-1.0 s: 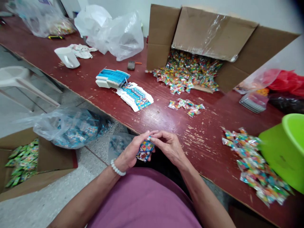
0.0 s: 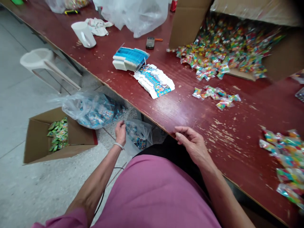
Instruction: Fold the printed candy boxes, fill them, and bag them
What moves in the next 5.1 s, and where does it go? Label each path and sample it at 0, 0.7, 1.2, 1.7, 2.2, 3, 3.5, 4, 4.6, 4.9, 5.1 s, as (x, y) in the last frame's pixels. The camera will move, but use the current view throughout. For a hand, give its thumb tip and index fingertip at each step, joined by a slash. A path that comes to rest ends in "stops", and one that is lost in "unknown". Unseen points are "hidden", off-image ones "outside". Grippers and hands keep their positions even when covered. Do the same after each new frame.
blue printed candy box: (160, 85) (161, 84) (181, 132) (183, 141) (183, 130) (186, 141) (180, 143) (182, 142) (182, 140) (163, 151) (153, 149)
clear-wrapped colorful candy: hidden hidden hidden hidden hidden hidden hidden hidden (235, 101) (235, 101) (222, 110)
right hand: (176, 133)/(174, 130) (178, 131)/(175, 129) (191, 124)/(186, 120) (189, 136)/(185, 119) (193, 129)/(185, 129) (197, 128)/(193, 127) (193, 132)/(188, 133) (194, 133)/(188, 134) (203, 117)/(196, 114) (226, 93)/(226, 89) (217, 103)/(214, 98)

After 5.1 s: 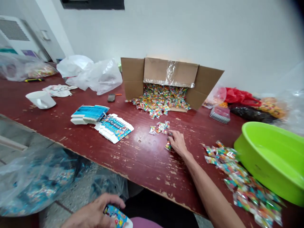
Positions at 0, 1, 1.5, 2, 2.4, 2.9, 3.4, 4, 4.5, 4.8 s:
blue printed candy box: (117, 217) (137, 178) (139, 186) (136, 194) (135, 193) (113, 184) hidden hidden hidden hidden
blue printed candy box: hidden hidden hidden hidden hidden hidden hidden hidden (125, 142) (139, 167)
blue printed candy box: hidden hidden hidden hidden hidden hidden hidden (121, 130) (126, 140) (140, 166)
clear-wrapped colorful candy: (168, 146) (157, 169) hidden hidden hidden hidden hidden hidden hidden hidden
left hand: (115, 225)/(121, 206) (149, 183)/(144, 170) (146, 178)/(147, 177) (138, 169)/(147, 174) (133, 166)/(149, 168) (112, 171)/(120, 164) (98, 184)/(98, 179) (124, 137)/(117, 132) (125, 140)/(120, 140) (138, 168)/(134, 166)
right hand: (170, 136)/(167, 132) (162, 151)/(162, 148) (150, 167)/(148, 161) (145, 180)/(139, 180) (138, 182)/(139, 183) (128, 199)/(127, 174) (149, 179)/(148, 171) (164, 162)/(162, 159) (161, 162)/(160, 158) (146, 159)/(150, 153)

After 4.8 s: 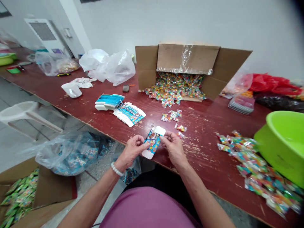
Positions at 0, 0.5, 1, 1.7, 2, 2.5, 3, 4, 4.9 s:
blue printed candy box: (152, 143) (152, 148) (152, 150) (153, 152) (153, 154) (155, 151) (157, 149) (153, 157) (152, 158)
blue printed candy box: (153, 142) (152, 147) (153, 149) (145, 135) stops
left hand: (152, 143)/(148, 143) (156, 142)/(159, 154) (153, 136)/(162, 146) (161, 159)/(159, 162) (162, 165)/(160, 162) (164, 163)/(160, 160) (161, 152)/(157, 144) (155, 148)/(154, 143) (153, 142)/(161, 147)
right hand: (159, 136)/(162, 134) (157, 142)/(159, 136) (161, 142)/(164, 145) (163, 146)/(163, 149) (160, 151)/(161, 153) (160, 156)/(161, 148) (162, 145)/(161, 150) (159, 146)/(158, 147) (157, 149)/(155, 153)

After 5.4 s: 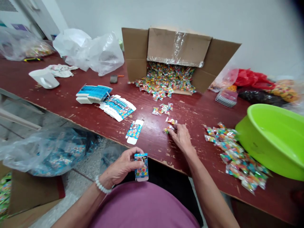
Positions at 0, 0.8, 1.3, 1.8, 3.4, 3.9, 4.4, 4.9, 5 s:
blue printed candy box: (141, 167) (132, 163) (135, 163) (136, 164) hidden hidden hidden hidden hidden
blue printed candy box: (135, 131) (135, 131) (135, 131) (135, 131) (135, 131) (136, 130) (136, 132) (137, 158) (137, 156)
clear-wrapped colorful candy: (169, 130) (147, 147) hidden hidden hidden hidden hidden hidden hidden
left hand: (146, 164)/(144, 157) (135, 165)/(139, 156) (136, 145)/(144, 153) (137, 143)/(148, 150) (104, 156)/(106, 158) (138, 133)/(129, 128) (140, 133)/(132, 130) (143, 165)/(148, 164) (144, 169)/(146, 166)
right hand: (169, 129)/(171, 126) (154, 143)/(154, 143) (151, 147)/(152, 143) (142, 152)/(139, 153) unknown

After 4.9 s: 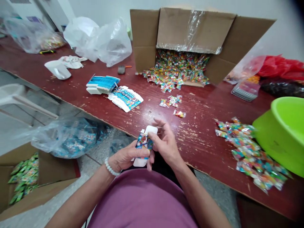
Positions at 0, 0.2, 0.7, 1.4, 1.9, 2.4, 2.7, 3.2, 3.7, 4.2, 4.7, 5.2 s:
blue printed candy box: (144, 146) (144, 144) (141, 149) (147, 142) (147, 146) (145, 147) (144, 148) (144, 148) (149, 161) (134, 151) (143, 150) (145, 149)
clear-wrapped colorful candy: (180, 114) (180, 114) (180, 114) (180, 114) (180, 114) (180, 114) (180, 114) (180, 114) (180, 113) (154, 138) (149, 143) hidden
left hand: (150, 153)/(155, 153) (151, 157)/(152, 155) (153, 155)/(148, 162) (152, 144)/(148, 137) (148, 140)/(146, 135) (148, 137)/(146, 135) (142, 130)/(153, 141) (144, 130)/(154, 136) (152, 158)/(151, 151) (138, 153)/(139, 150) (145, 157)/(149, 149) (150, 149)/(151, 144)
right hand: (151, 133)/(153, 125) (148, 140)/(148, 134) (150, 149)/(148, 149) (153, 133)/(152, 138) (152, 133)/(153, 135) (153, 136)/(153, 138) (149, 137)/(150, 139) (148, 141)/(145, 141) (180, 114)/(182, 112) (160, 136)/(157, 136) (156, 136)/(154, 140) (155, 139)/(152, 135)

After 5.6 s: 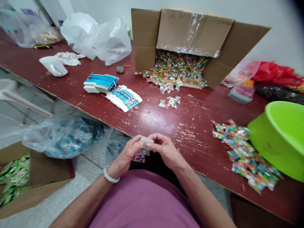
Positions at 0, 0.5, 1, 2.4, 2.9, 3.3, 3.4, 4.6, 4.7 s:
blue printed candy box: (142, 153) (142, 153) (144, 153) (138, 152) (136, 153) (114, 148) hidden hidden hidden
blue printed candy box: (129, 100) (129, 100) (129, 100) (129, 100) (129, 100) (129, 100) (129, 100) (136, 111) (145, 130)
left hand: (146, 139)/(149, 144) (144, 135)/(151, 140) (147, 138)/(148, 144) (139, 133)/(148, 138) (140, 137)/(146, 136) (111, 135)/(118, 135) (111, 140)/(115, 139) (135, 116)/(130, 116) (142, 132)/(136, 129)
right hand: (146, 145)/(148, 142) (148, 143)/(147, 147) (150, 140)/(148, 142) (143, 142)/(139, 141) (139, 148)/(137, 143) (149, 139)/(151, 129) (152, 138)/(154, 130) (157, 131)/(159, 125) (157, 129)/(157, 124)

